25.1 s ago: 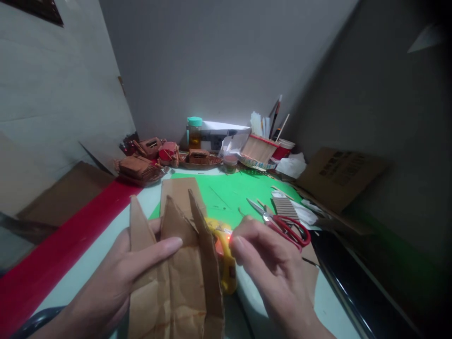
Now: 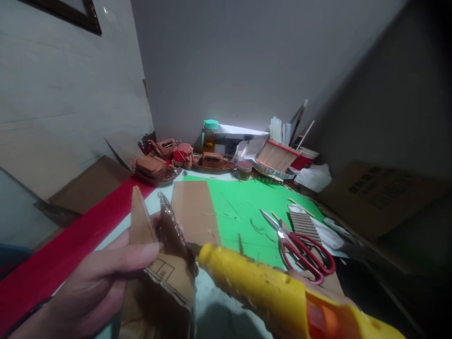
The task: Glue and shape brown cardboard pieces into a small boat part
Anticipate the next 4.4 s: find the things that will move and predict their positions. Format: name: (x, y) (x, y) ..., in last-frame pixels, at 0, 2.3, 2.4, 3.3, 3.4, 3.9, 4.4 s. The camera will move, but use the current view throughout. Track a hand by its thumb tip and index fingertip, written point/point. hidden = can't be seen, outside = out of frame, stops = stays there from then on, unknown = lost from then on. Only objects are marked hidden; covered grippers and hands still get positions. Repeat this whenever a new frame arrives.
folded brown cardboard boat hull: (160, 292) (160, 291) (160, 290) (161, 273) (163, 273) (171, 272) (184, 292)
yellow hot glue gun: hidden hidden hidden (287, 240) (273, 234) (250, 243) (251, 243)
left hand: (155, 250)/(173, 212) (165, 237)/(166, 206) (160, 216)/(171, 197) (165, 224)/(163, 204) (167, 224)/(167, 206) (178, 227)/(174, 205) (194, 257)/(188, 223)

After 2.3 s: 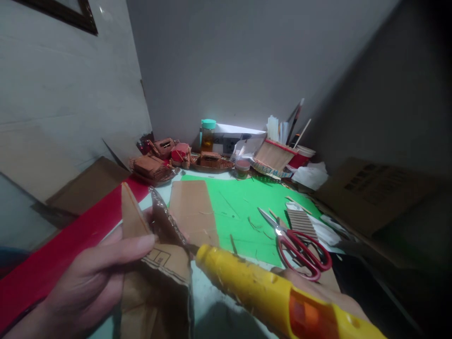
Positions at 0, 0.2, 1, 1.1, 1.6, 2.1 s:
folded brown cardboard boat hull: (157, 287) (156, 286) (158, 270) (160, 270) (168, 269) (180, 289)
yellow hot glue gun: hidden hidden (283, 236) (270, 231) (248, 241) (248, 240)
left hand: (161, 234)/(163, 205) (156, 213)/(168, 195) (161, 221)/(160, 203) (163, 222)/(164, 204) (174, 225)/(171, 203) (190, 254)/(185, 221)

